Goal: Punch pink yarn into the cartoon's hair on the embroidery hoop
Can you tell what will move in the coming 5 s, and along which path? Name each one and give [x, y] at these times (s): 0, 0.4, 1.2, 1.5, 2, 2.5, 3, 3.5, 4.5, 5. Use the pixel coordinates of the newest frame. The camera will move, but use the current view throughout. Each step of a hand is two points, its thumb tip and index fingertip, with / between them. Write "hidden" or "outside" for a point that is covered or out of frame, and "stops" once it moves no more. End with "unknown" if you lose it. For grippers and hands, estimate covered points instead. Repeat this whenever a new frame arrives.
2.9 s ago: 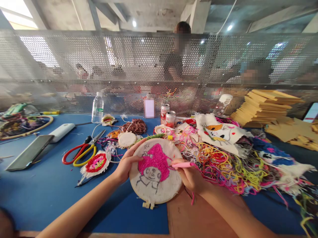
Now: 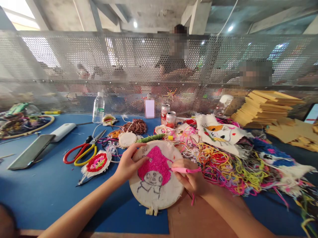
pink punch needle with yarn: [181, 170] [181, 170] [185, 167] [184, 167] [178, 170] [173, 178] [174, 174] [179, 168] [183, 166] [184, 168]

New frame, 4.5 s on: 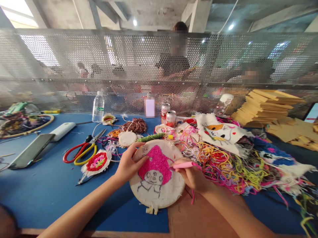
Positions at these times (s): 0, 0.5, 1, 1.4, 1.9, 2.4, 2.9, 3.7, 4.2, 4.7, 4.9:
pink punch needle with yarn: [183, 165] [184, 167] [182, 169] [187, 165] [187, 165] [188, 166] [186, 167] [183, 164] [184, 165] [177, 170] [176, 171]

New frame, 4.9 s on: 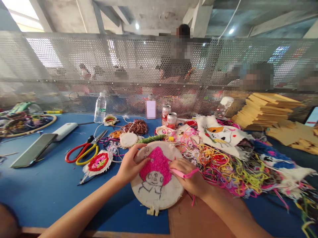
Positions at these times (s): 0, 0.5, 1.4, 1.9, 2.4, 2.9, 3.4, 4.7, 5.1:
pink punch needle with yarn: [177, 173] [177, 171] [185, 167] [186, 168] [184, 168] [182, 168] [179, 169] [184, 166] [184, 167]

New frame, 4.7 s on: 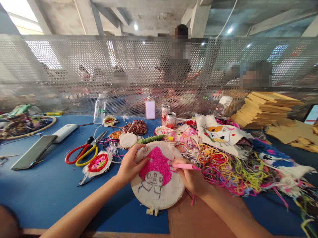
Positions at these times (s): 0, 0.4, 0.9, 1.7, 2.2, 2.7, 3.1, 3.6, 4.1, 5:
pink punch needle with yarn: [183, 166] [183, 167] [179, 168] [178, 169] [175, 173] [175, 172] [176, 169] [180, 167] [183, 167] [189, 167]
right hand: [177, 168]/[172, 167] [176, 167]/[171, 167] [174, 167]/[170, 168] [173, 169]/[169, 168] [172, 167]/[166, 169] [172, 167]/[164, 167] [173, 168]/[165, 166] [173, 168]/[170, 166] [175, 167]/[170, 168] [179, 167]/[173, 165]

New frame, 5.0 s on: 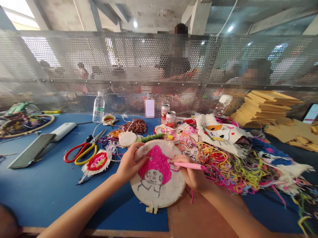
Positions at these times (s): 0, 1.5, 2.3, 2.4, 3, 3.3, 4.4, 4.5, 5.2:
pink punch needle with yarn: [188, 165] [177, 163] [176, 165] [179, 163] [185, 164] [186, 165] [175, 171] [178, 166] [182, 164]
right hand: [179, 165]/[173, 163] [173, 163]/[168, 166] [173, 164]/[166, 163] [173, 164]/[169, 163] [177, 164]/[172, 163] [177, 164]/[172, 162] [174, 163]/[166, 162] [174, 164]/[167, 163] [177, 163]/[172, 165]

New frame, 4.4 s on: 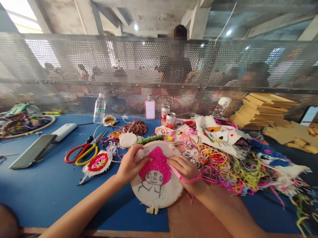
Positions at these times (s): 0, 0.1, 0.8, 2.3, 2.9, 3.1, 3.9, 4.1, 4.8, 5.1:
embroidery hoop with pink-haired cartoon: [157, 175] [157, 174] [158, 174] [157, 183] [159, 182] [159, 182] [157, 183] stops
pink punch needle with yarn: [175, 172] [178, 167] [182, 165] [171, 172] [176, 171] [177, 170] [177, 170] [175, 170] [179, 168] [183, 169]
left hand: [147, 157]/[143, 150] [146, 157]/[143, 149] [147, 157]/[144, 149] [151, 159]/[152, 158] [152, 161]/[155, 150] [152, 162]/[155, 151] [149, 153]/[154, 153] [150, 153]/[153, 152] [151, 158]/[155, 152] [151, 159]/[154, 151]
right hand: [174, 164]/[166, 163] [175, 165]/[167, 163] [177, 164]/[172, 165] [168, 168]/[163, 168] [174, 168]/[165, 164] [173, 167]/[167, 164] [174, 168]/[164, 166] [173, 169]/[163, 166] [174, 168]/[167, 167] [175, 168]/[168, 166]

